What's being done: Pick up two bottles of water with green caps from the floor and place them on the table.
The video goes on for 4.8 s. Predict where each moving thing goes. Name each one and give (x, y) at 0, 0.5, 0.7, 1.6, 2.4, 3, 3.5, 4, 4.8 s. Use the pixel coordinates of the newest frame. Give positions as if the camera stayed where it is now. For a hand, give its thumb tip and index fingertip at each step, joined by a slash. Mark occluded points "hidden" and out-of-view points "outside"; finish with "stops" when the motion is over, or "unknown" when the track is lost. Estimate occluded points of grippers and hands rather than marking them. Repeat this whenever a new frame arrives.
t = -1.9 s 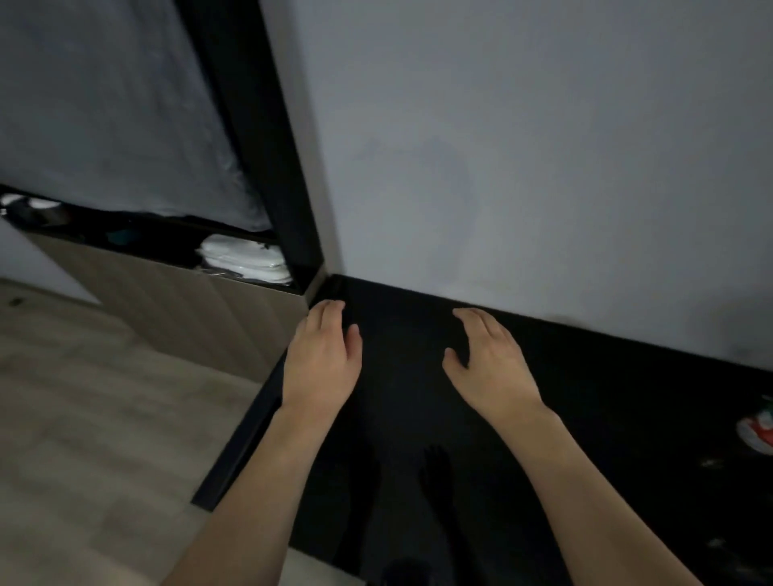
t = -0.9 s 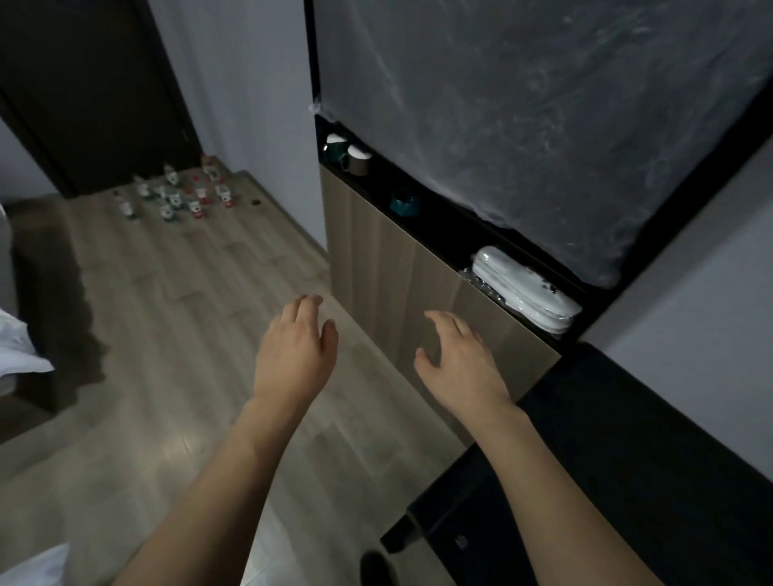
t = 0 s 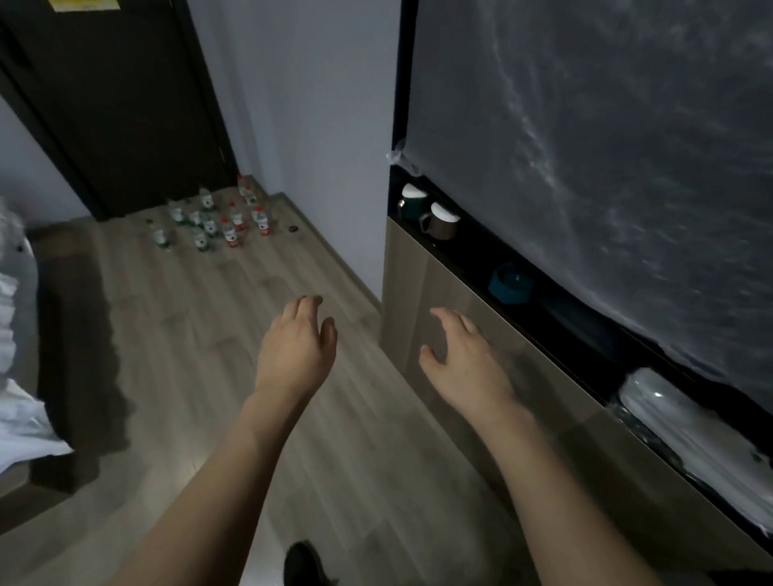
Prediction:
left hand: (327, 319)/(316, 299) (222, 224)/(218, 215) (218, 204)/(214, 196) (147, 116)/(147, 112) (137, 76)/(138, 76) (105, 61)/(109, 65) (103, 86)/(102, 87) (150, 197)/(148, 196) (149, 201)/(150, 199)
right hand: (425, 346)/(434, 307) (301, 242)/(312, 217) (282, 215)/(292, 193) (190, 120)/(198, 107) (162, 77)/(171, 75) (131, 64)/(137, 60) (129, 87)/(134, 84) (157, 180)/(160, 176) (162, 194)/(167, 192)

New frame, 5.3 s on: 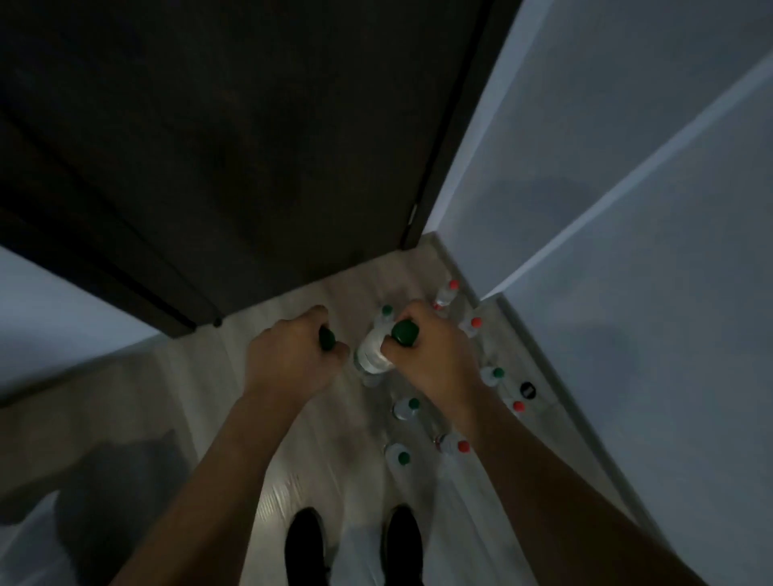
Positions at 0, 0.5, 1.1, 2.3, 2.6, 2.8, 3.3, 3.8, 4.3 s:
green-capped water bottle: (331, 346) (586, 386) outside hidden hidden hidden hidden hidden hidden
green-capped water bottle: (383, 347) (662, 402) outside hidden hidden hidden hidden hidden hidden
left hand: (338, 343)/(319, 343) (711, 271)/(664, 286) outside unknown
right hand: (387, 341)/(401, 333) outside outside unknown

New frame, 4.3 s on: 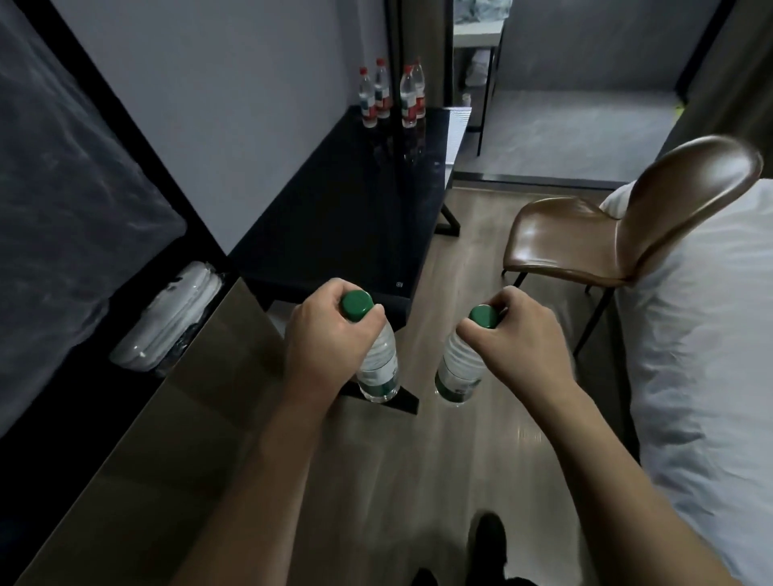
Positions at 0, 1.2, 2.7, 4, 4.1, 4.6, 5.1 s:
green-capped water bottle: (373, 350) (445, 138) (359, 104) (350, 117) stops
green-capped water bottle: (463, 360) (486, 172) (380, 117) (359, 121) stops
left hand: (378, 308)/(366, 309) (453, 103)/(448, 103) (358, 77)/(353, 78) (341, 91)/(328, 91) (338, 94)/(326, 94) (321, 111)/(304, 109) (319, 153)/(302, 157)
right hand: (464, 322)/(481, 319) (492, 116)/(501, 115) (374, 76)/(377, 71) (361, 85)/(359, 76) (359, 84)/(355, 74) (343, 98)/(329, 86) (330, 137)/(306, 123)

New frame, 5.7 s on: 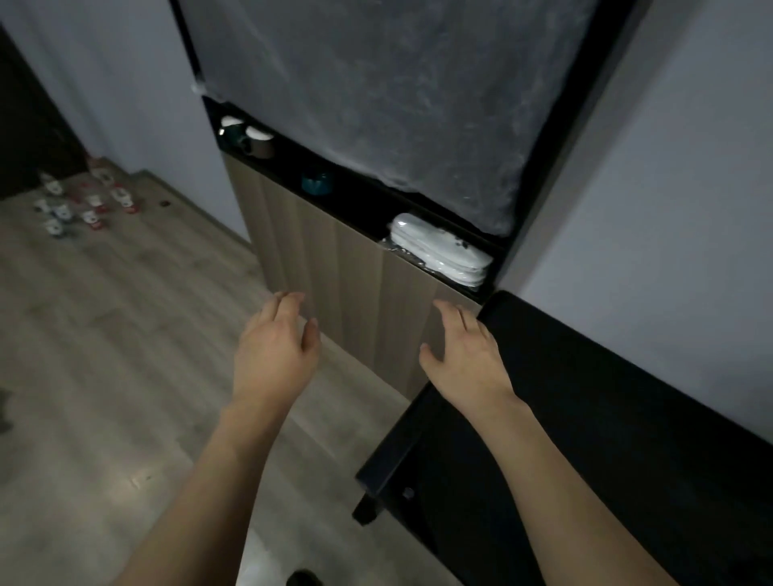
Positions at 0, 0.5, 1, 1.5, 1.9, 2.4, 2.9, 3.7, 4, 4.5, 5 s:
left hand: (310, 322)/(298, 297) (160, 288)/(150, 268) (128, 202)/(122, 191) (88, 154)/(88, 146) (2, 120)/(1, 112) outside outside outside outside outside (34, 201)/(35, 195)
right hand: (423, 344)/(437, 298) (271, 302)/(281, 260) (215, 226)/(222, 197) (160, 175)/(169, 151) (68, 135)/(75, 113) (33, 109)/(40, 92) outside outside outside outside (41, 187)/(45, 181)

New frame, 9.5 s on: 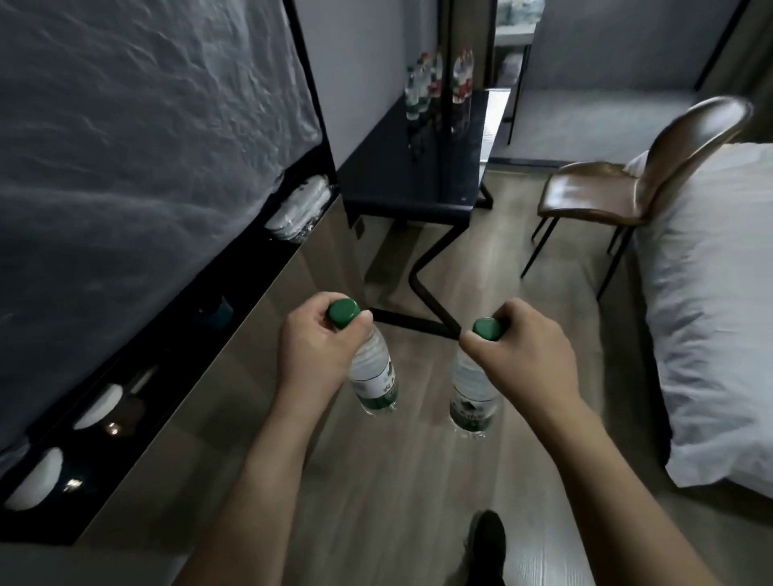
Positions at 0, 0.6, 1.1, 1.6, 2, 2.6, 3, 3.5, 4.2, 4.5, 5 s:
green-capped water bottle: (368, 361) (455, 218) (474, 141) (487, 131) (514, 85) (487, 74) (466, 73) (444, 82) (440, 92) stops
green-capped water bottle: (476, 383) (515, 273) (514, 204) (519, 197) (534, 152) (504, 130) (479, 124) (443, 127) (438, 134) (438, 129) (443, 120)
left hand: (368, 314)/(355, 314) (464, 163)/(456, 165) (482, 100)/(477, 102) (497, 91)/(494, 92) (522, 50)/(519, 49) (494, 43)/(489, 45) (470, 43)/(466, 46) (450, 58)/(443, 59) (444, 70)/(439, 69) (441, 69)/(432, 67) (421, 65)/(411, 65)
right hand: (469, 335)/(492, 336) (536, 176)/(552, 178) (526, 112)/(542, 111) (536, 97)/(548, 98) (555, 60)/(563, 61) (518, 46)/(524, 46) (485, 44)/(490, 45) (451, 59)/(454, 58) (445, 67)/(447, 66) (447, 61)/(449, 60) (431, 46)/(426, 40)

